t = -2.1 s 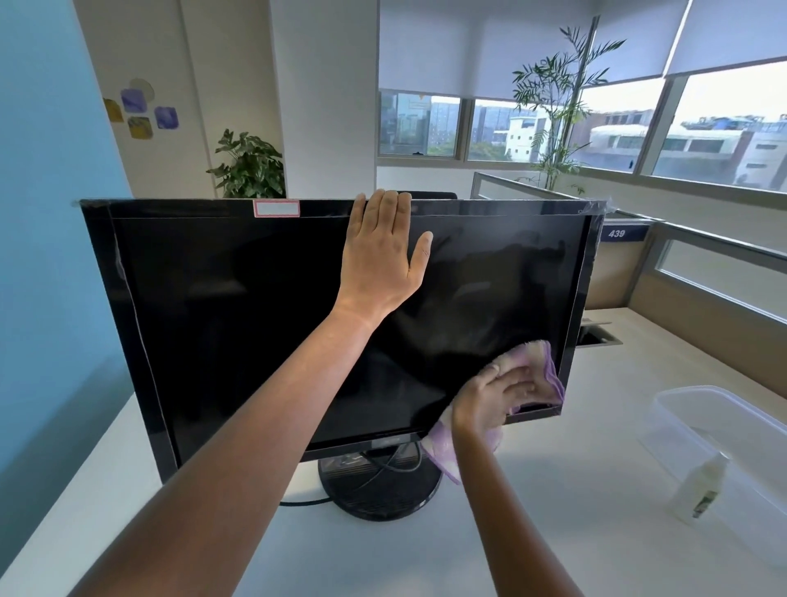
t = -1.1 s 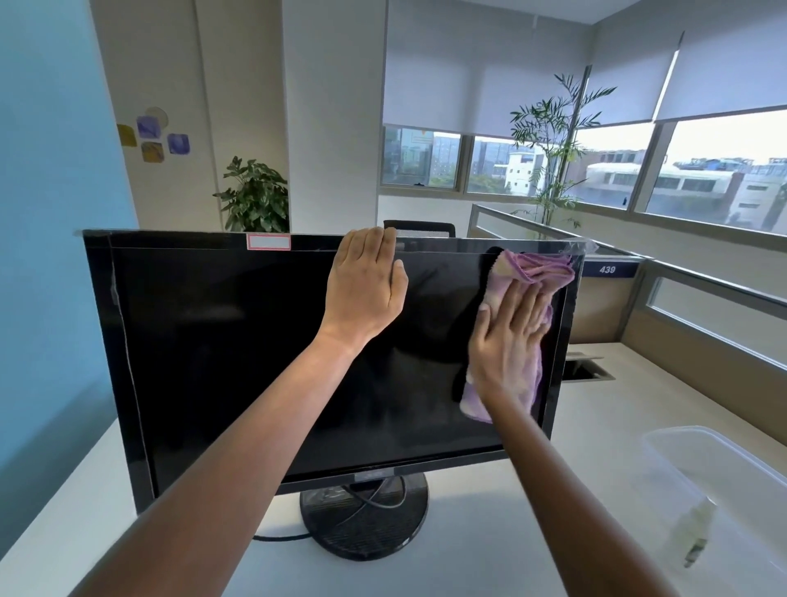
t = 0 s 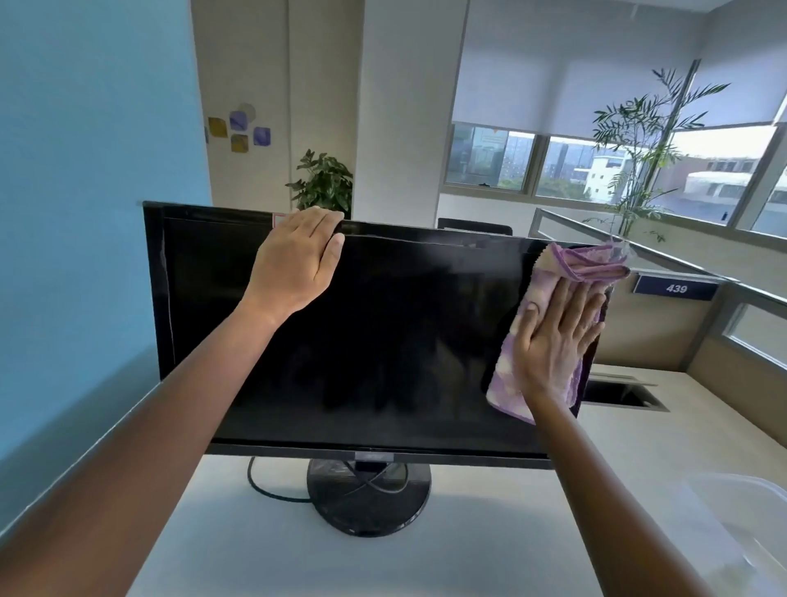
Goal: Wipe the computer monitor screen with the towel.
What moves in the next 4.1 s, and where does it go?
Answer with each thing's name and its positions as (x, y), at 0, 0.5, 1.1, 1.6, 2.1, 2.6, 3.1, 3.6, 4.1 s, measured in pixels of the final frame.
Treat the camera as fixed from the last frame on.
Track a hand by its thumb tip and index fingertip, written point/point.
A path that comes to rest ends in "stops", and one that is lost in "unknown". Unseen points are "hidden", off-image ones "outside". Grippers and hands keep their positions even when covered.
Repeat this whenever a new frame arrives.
purple and white patterned towel: (553, 327) (440, 314) (262, 301) (232, 359) (248, 438) (301, 451) (438, 473) (431, 487) (526, 498)
left hand: (338, 232)/(332, 217) (226, 220)/(232, 208) (143, 204)/(172, 198) (146, 210)/(165, 195) (139, 252)/(143, 212) (163, 366)/(165, 332) (297, 494)/(311, 462) (311, 493)/(322, 466) (342, 482)/(348, 464)
right hand: (535, 305)/(572, 279) (415, 290)/(452, 260) (220, 292)/(251, 249) (219, 378)/(194, 336) (235, 471)/(204, 440) (283, 476)/(260, 445) (430, 498)/(409, 464) (425, 518)/(415, 473) (539, 533)/(524, 480)

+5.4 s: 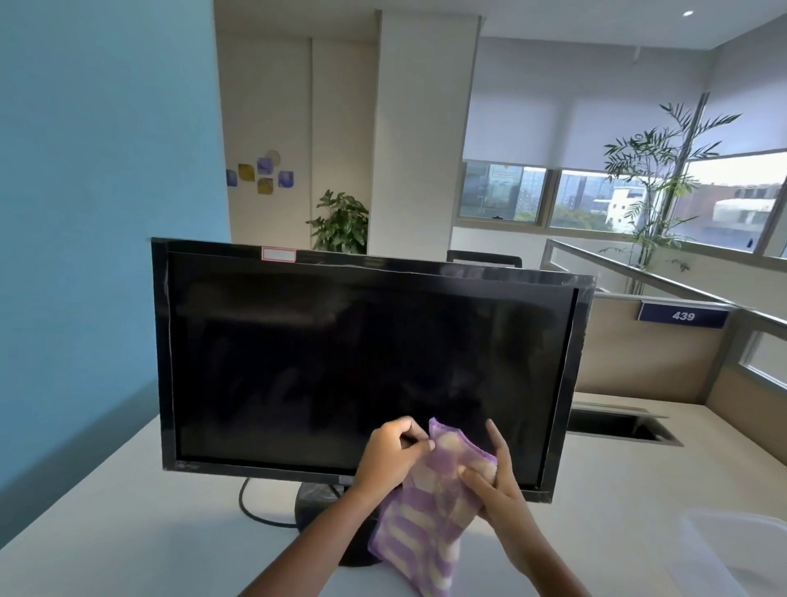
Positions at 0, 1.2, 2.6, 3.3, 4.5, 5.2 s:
purple and white patterned towel: (430, 507) (377, 491) (354, 580) (366, 578) (376, 398) (370, 330)
left hand: (433, 440)/(430, 444) (382, 431)/(386, 412) (307, 511)/(317, 507) (304, 535)/(315, 530) (385, 343)/(396, 328) (223, 244)/(247, 237)
right hand: (457, 466)/(482, 420) (398, 457)/(386, 425) (416, 538)/(414, 528) (424, 577)/(447, 582) (381, 372)/(404, 321) (362, 298)/(409, 287)

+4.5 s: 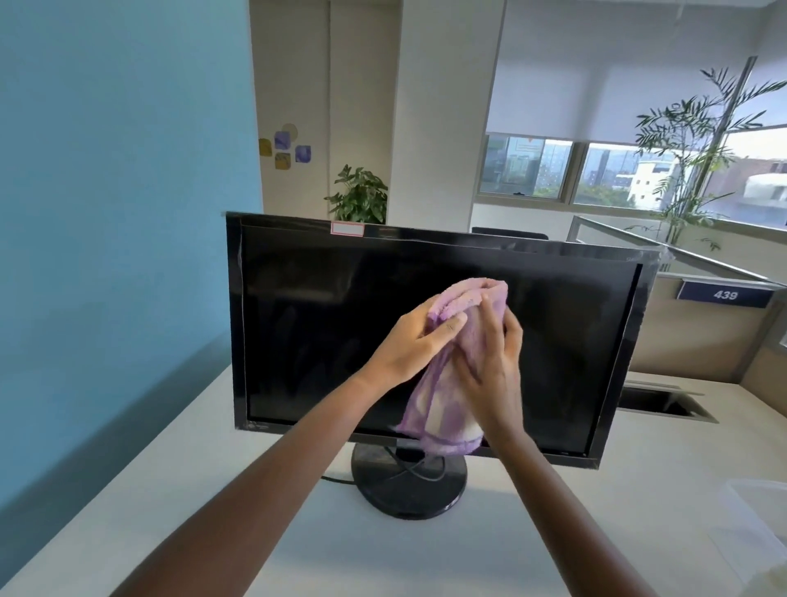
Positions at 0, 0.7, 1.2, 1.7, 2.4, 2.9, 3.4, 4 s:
purple and white patterned towel: (451, 367) (433, 304) (327, 312) (407, 301) (329, 339) (510, 321) (577, 365) (401, 357)
left hand: (463, 315)/(468, 301) (299, 219)/(314, 213) (283, 216)/(304, 209) (239, 222)/(260, 215) (273, 228)/(275, 210) (392, 243)/(383, 215) (394, 256)/(385, 221) (272, 293)/(249, 267)
right hand: (452, 343)/(479, 295) (428, 273)/(471, 263) (305, 301)/(320, 263) (405, 272)/(451, 268) (308, 334)/(306, 300) (489, 301)/(505, 273) (572, 343)/(612, 321) (374, 334)/(414, 316)

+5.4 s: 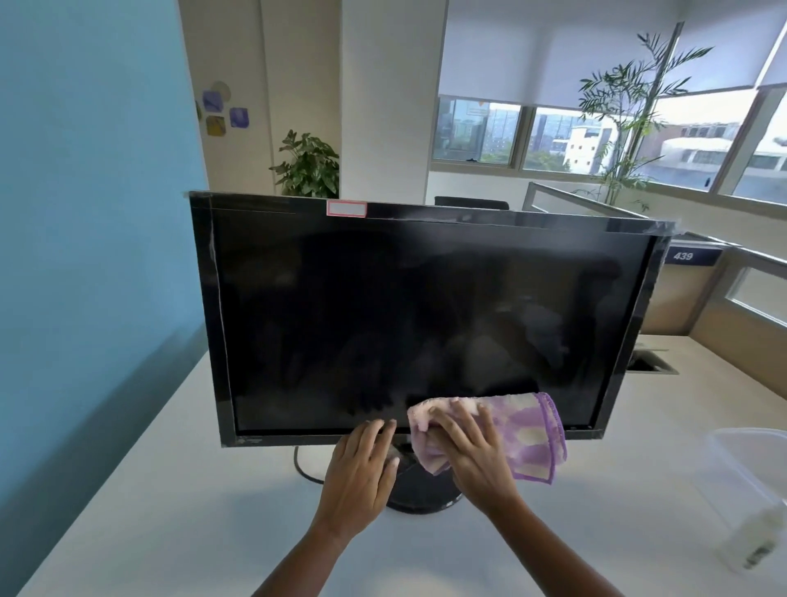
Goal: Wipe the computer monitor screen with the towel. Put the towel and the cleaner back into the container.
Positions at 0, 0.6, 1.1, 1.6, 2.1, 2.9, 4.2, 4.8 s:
purple and white patterned towel: (492, 436) (591, 460) (594, 509) (555, 499) (605, 532) outside outside outside
left hand: (395, 448)/(394, 440) (467, 460)/(469, 447) (572, 452)/(558, 416) (526, 421)/(545, 420) (511, 445)/(537, 441) (768, 405)/(752, 399) (755, 476)/(725, 445) (762, 480)/(725, 445)
right hand: (456, 459)/(436, 431) (595, 467)/(577, 423) (553, 483)/(561, 433) (578, 436)/(566, 440) (604, 424)/(598, 433) (754, 459)/(741, 440) outside outside/(760, 495)

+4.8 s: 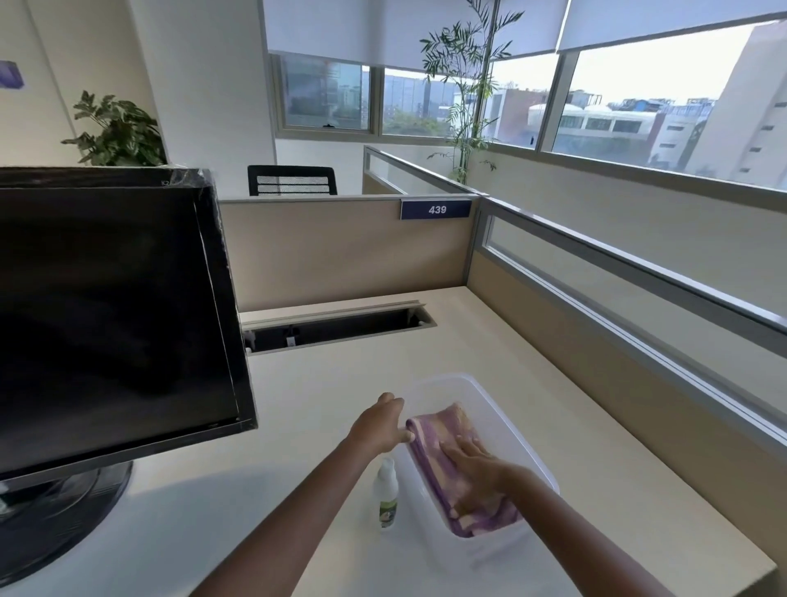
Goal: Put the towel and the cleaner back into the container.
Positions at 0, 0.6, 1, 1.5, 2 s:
small white cleaner spray bottle: (386, 494) (385, 495) (380, 444) (402, 367) (414, 395)
left hand: (413, 430)/(400, 400) (364, 422)/(370, 392) (340, 459)/(375, 433) (406, 404)/(398, 385) (372, 412)/(382, 381)
right hand: (449, 515)/(441, 438) (368, 481)/(364, 451) (387, 413)/(386, 410) (395, 382)/(399, 364) (405, 411)/(413, 396)

